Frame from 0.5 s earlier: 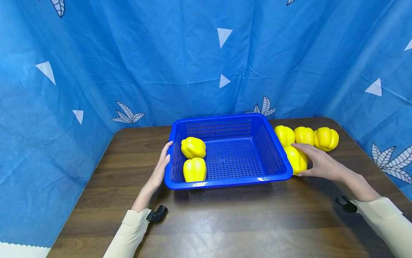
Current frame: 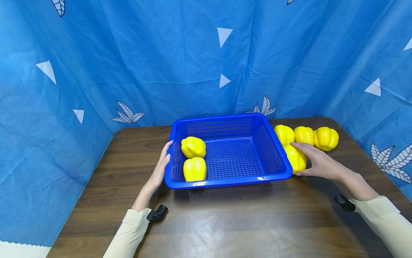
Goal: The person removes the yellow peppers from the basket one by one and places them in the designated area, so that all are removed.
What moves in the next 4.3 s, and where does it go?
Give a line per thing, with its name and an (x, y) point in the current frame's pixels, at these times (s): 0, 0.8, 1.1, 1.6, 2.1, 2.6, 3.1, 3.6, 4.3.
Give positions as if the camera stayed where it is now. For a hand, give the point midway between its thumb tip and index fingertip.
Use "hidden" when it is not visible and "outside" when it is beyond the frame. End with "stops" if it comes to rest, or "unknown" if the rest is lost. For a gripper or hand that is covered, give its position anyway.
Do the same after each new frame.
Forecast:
right hand: (296, 161) (294, 161) (295, 161) (296, 161) (297, 160) (297, 159) (298, 157) (300, 148) (292, 135)

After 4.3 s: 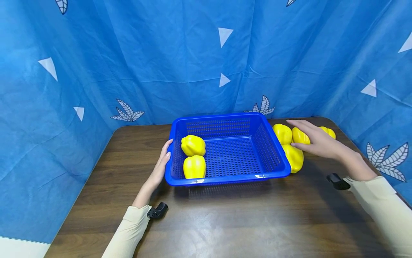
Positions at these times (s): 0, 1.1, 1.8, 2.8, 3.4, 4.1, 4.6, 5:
right hand: (291, 134) (260, 132) (249, 130) (227, 130) (215, 133) (208, 138) (206, 145) (201, 147)

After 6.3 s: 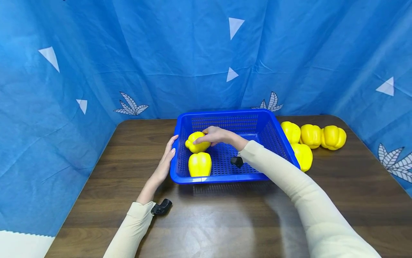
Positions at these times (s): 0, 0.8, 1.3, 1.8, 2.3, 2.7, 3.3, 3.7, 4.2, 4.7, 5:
yellow bell pepper: (198, 142) (200, 137) (205, 134) (215, 132) (223, 128) (229, 126) (250, 120) (263, 117) (277, 116) (293, 115) (303, 119)
right hand: (197, 140) (200, 134) (204, 131) (213, 129) (222, 126) (230, 124) (252, 117) (266, 114) (281, 113) (299, 112) (308, 116)

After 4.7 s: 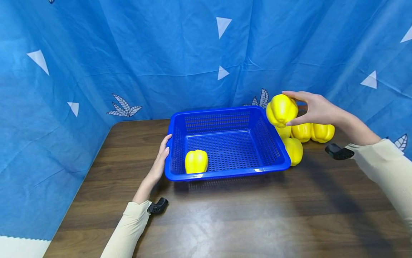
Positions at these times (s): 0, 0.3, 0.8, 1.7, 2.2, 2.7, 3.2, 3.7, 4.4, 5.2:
yellow bell pepper: (281, 110) (291, 114) (302, 120) (320, 133) (322, 141) (318, 149) (315, 152) stops
right hand: (287, 107) (296, 111) (308, 117) (325, 132) (327, 142) (322, 150) (319, 153) (318, 153) (317, 152) (322, 149)

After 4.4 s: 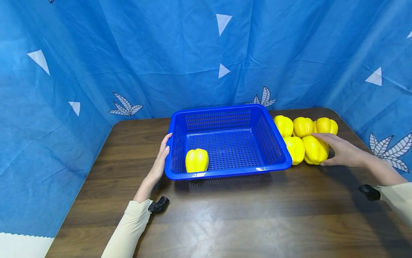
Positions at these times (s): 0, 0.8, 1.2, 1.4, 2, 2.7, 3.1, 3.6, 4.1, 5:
right hand: (319, 151) (324, 148) (325, 144) (324, 142) (317, 134) (299, 131) (287, 128) (274, 120) (257, 115) unknown

